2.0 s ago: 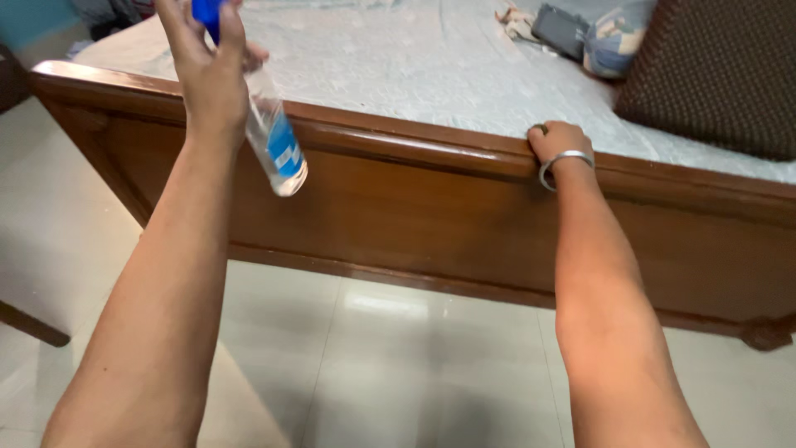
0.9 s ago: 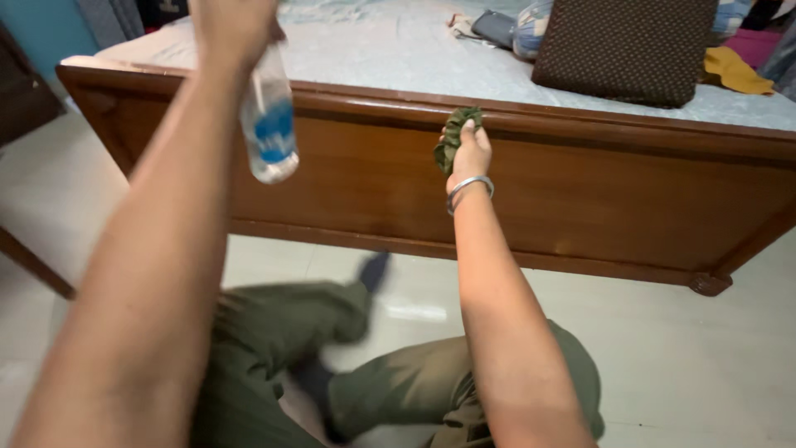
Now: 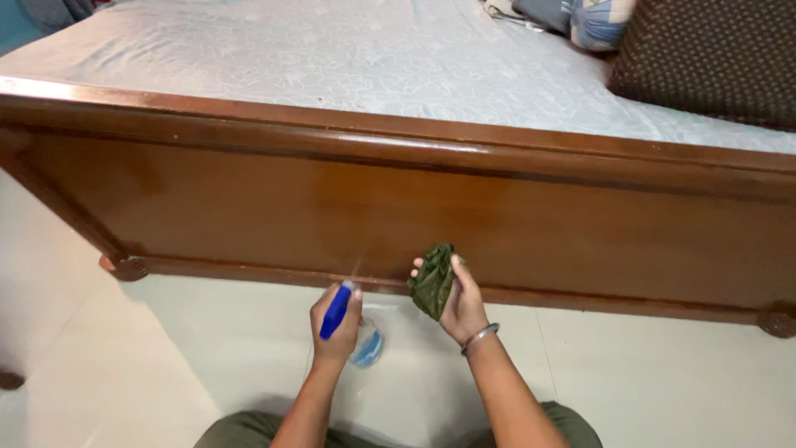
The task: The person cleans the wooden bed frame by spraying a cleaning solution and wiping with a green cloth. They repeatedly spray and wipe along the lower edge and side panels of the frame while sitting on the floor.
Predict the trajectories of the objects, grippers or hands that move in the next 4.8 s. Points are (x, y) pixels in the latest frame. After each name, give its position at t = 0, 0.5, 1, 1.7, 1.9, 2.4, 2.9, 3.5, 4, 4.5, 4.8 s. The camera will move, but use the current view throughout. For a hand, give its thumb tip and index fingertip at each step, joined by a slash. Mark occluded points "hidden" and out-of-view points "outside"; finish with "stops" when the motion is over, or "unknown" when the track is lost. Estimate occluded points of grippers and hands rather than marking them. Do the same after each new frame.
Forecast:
clear spray bottle with blue nozzle: (357, 332) (378, 328) (300, 315) (332, 336) (309, 318) (379, 331) (323, 309) (371, 273) (409, 242) (412, 274) (414, 286)
green cloth: (432, 280) (419, 290) (418, 295) (439, 298) (437, 298) (438, 298) (435, 296) (437, 294) (475, 256) (491, 249) (486, 254)
left hand: (358, 292)/(356, 304) (398, 311)/(386, 315) (279, 277)/(288, 285) (360, 305)/(351, 303) (324, 295)/(314, 305) (399, 306)/(386, 313) (304, 286)/(309, 284) (401, 250)/(388, 261) (424, 195)/(412, 207) (427, 234)/(422, 241) (416, 237)/(416, 238)
right hand: (458, 257)/(435, 254) (434, 269)/(417, 268) (431, 272)/(415, 269) (448, 276)/(440, 277) (445, 276)/(437, 276) (448, 275)/(439, 276) (444, 274)/(436, 275) (446, 269)/(436, 270) (497, 248)/(479, 235) (524, 245)/(500, 221) (518, 248)/(500, 229)

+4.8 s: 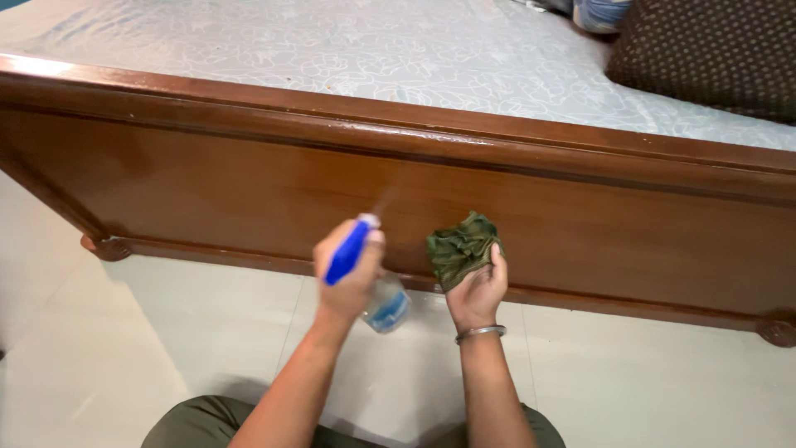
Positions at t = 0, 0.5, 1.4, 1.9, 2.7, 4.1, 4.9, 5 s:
clear spray bottle with blue nozzle: (372, 286) (239, 310) (228, 310) (235, 307) (241, 310) stops
green cloth: (463, 250) (417, 262) (409, 275) (408, 278) (375, 301) (367, 318) (314, 139) (350, 124)
left hand: (377, 233)/(378, 234) (232, 274)/(238, 281) (254, 275)/(225, 273) (257, 291)/(203, 278) (376, 313)/(357, 277) (360, 317)/(363, 281) (330, 153)/(298, 109) (387, 144)/(359, 86)
right hand: (497, 245)/(479, 224) (450, 248)/(428, 237) (429, 269)/(413, 254) (424, 281)/(414, 260) (390, 311)/(381, 279) (383, 301)/(375, 302) (477, 236)/(486, 215) (467, 240)/(476, 219)

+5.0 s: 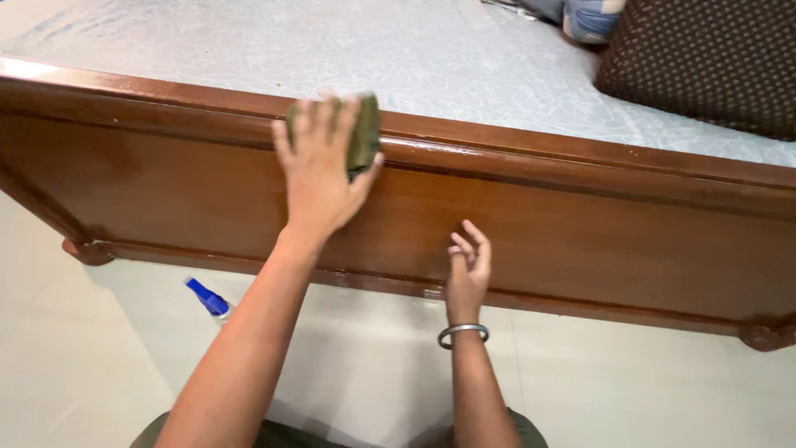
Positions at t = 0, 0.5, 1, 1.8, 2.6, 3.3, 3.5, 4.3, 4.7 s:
green cloth: (338, 132) (340, 144) (359, 131) (446, 140) (312, 123) (200, 109) (181, 114) (360, 138) (382, 136)
left hand: (377, 152)/(348, 92) (374, 117)/(361, 116) (409, 119)/(402, 104) (501, 149)/(486, 118) (361, 126)/(347, 103) (248, 104)/(227, 95) (225, 87)/(216, 86) (413, 128)/(404, 113) (406, 137)/(406, 109)
right hand: (458, 247)/(466, 226) (539, 151)/(535, 148) (539, 117)/(534, 129) (543, 132)/(530, 134) (546, 133)/(531, 134) (546, 134)/(532, 133) (542, 128)/(528, 130) (539, 130)/(525, 132) (536, 133)/(522, 131)

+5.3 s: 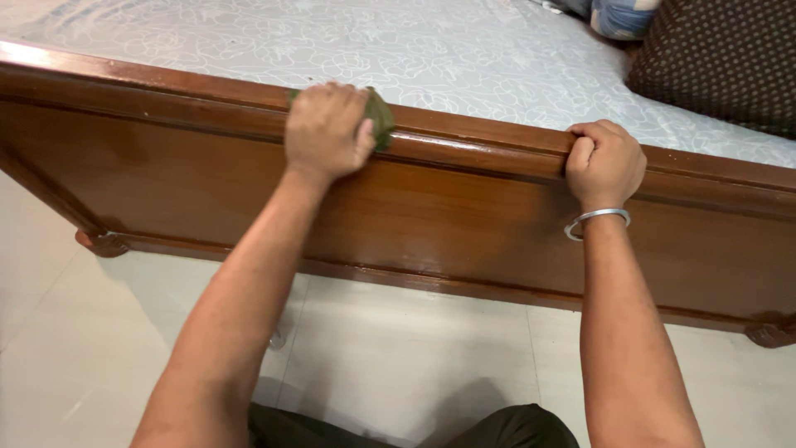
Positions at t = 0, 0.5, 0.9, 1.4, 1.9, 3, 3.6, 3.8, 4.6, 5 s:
green cloth: (348, 118) (220, 99) (234, 104) (453, 153) (475, 200) (249, 200) (264, 218) (261, 220) (442, 219) (403, 206)
left hand: (369, 114)/(357, 91) (230, 103)/(232, 88) (249, 100)/(245, 80) (476, 161)/(487, 124) (462, 208)/(507, 195) (280, 208)/(234, 192) (292, 225)/(250, 209) (290, 226)/(247, 211) (460, 251)/(470, 217) (419, 223)/(427, 197)
right hand: (588, 139)/(570, 133) (588, 143)/(568, 137) (584, 141)/(569, 136) (578, 138)/(565, 135) (582, 142)/(565, 134) (587, 147)/(569, 136) (523, 251)/(529, 223) (489, 255)/(522, 226) (481, 265)/(505, 212) (482, 266)/(504, 214)

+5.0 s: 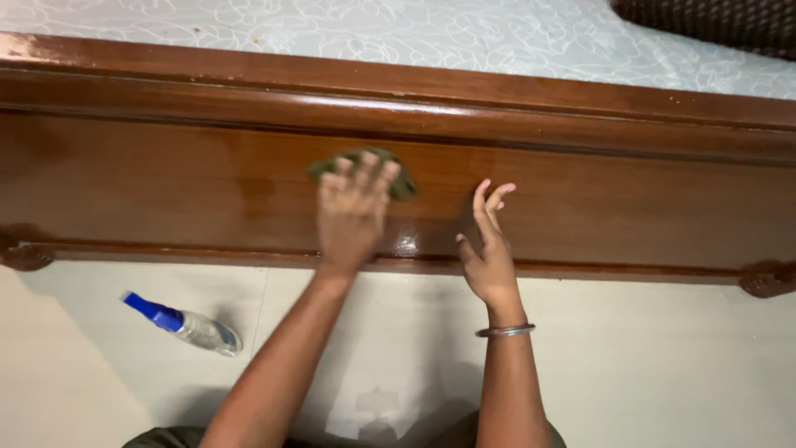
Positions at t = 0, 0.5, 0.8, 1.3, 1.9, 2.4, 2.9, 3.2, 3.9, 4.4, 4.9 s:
green cloth: (363, 174) (219, 192) (209, 211) (230, 235) (233, 239) (231, 182) (359, 231) (292, 206) (277, 241) (346, 254) (397, 277)
left hand: (384, 193)/(391, 162) (239, 198)/(187, 173) (235, 215)/(186, 216) (243, 239)/(249, 236) (213, 224)/(218, 217) (280, 218)/(225, 164) (355, 258)/(377, 225) (301, 225)/(275, 189) (302, 237)/(291, 246) (362, 265)/(334, 251) (373, 289)/(385, 265)
right hand: (460, 239)/(482, 177) (457, 240)/(482, 177) (459, 238)/(483, 174) (455, 238)/(481, 175) (450, 235)/(480, 172) (448, 235)/(478, 172) (447, 236)/(481, 172) (443, 236)/(479, 173) (440, 236)/(480, 171) stops

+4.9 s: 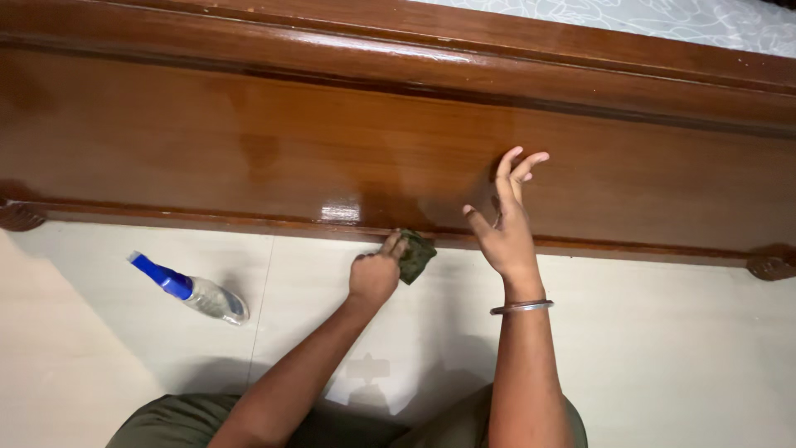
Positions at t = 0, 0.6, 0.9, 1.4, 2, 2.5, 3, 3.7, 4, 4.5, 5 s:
green cloth: (413, 254) (343, 240) (333, 239) (261, 215) (273, 217) (357, 225) (381, 236) (352, 189) (430, 180) (436, 228) (468, 234)
left hand: (388, 265)/(400, 241) (357, 243)/(325, 224) (324, 233)/(323, 229) (245, 210)/(232, 204) (283, 224)/(252, 213) (361, 228)/(343, 221) (383, 245)/(378, 231) (387, 203)/(335, 185) (438, 232)/(452, 185) (423, 261)/(447, 236) (463, 266)/(482, 239)
right hand: (464, 209)/(513, 141) (465, 208)/(514, 141) (466, 209)/(513, 140) (463, 207)/(511, 138) (463, 209)/(513, 139) (512, 185)/(531, 155) (525, 201)/(512, 200) (538, 190)/(516, 192) (547, 187)/(520, 191) (552, 186)/(526, 186) (551, 188)/(529, 189)

